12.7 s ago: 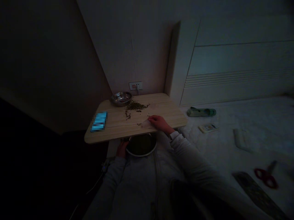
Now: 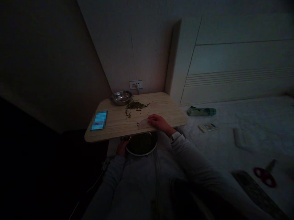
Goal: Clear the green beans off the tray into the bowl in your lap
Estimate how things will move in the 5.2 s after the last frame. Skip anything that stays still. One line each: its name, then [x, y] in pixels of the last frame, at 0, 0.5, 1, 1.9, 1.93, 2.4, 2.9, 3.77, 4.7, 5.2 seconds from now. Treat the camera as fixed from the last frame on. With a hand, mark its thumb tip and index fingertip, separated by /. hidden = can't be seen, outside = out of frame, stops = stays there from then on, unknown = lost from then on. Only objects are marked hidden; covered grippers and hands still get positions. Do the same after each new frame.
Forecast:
translucent plastic scraper: [144, 123] [143, 125] [147, 118] [144, 126] [144, 126] [142, 124] [139, 125] [139, 126] [138, 127] [136, 131]
right hand: [148, 122]/[147, 119] [147, 123]/[146, 121] [152, 118]/[152, 114] [149, 130]/[146, 128] [149, 130]/[146, 127] [147, 127]/[144, 125] [145, 126]/[141, 125] [144, 127]/[140, 126] [144, 128]/[140, 126] [143, 130]/[139, 130]

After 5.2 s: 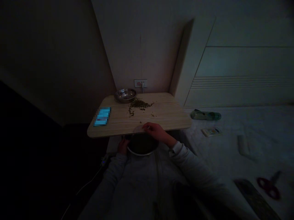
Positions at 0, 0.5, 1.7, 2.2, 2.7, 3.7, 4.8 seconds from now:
translucent plastic scraper: [138, 130] [147, 123] [162, 109] [160, 107] [159, 106] [145, 115] [147, 118]
right hand: [145, 130]/[141, 129] [153, 125]/[150, 123] [168, 110]/[165, 110] [166, 107]/[163, 106] [167, 106]/[164, 105] [151, 114]/[147, 112] [152, 115]/[148, 115]

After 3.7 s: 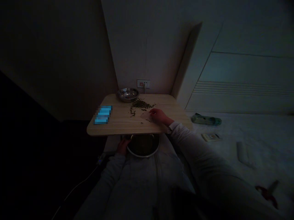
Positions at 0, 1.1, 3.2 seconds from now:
translucent plastic scraper: [146, 116] [148, 119] [143, 126]
right hand: [152, 115]/[148, 113] [153, 116]/[149, 116] [149, 125]/[146, 124]

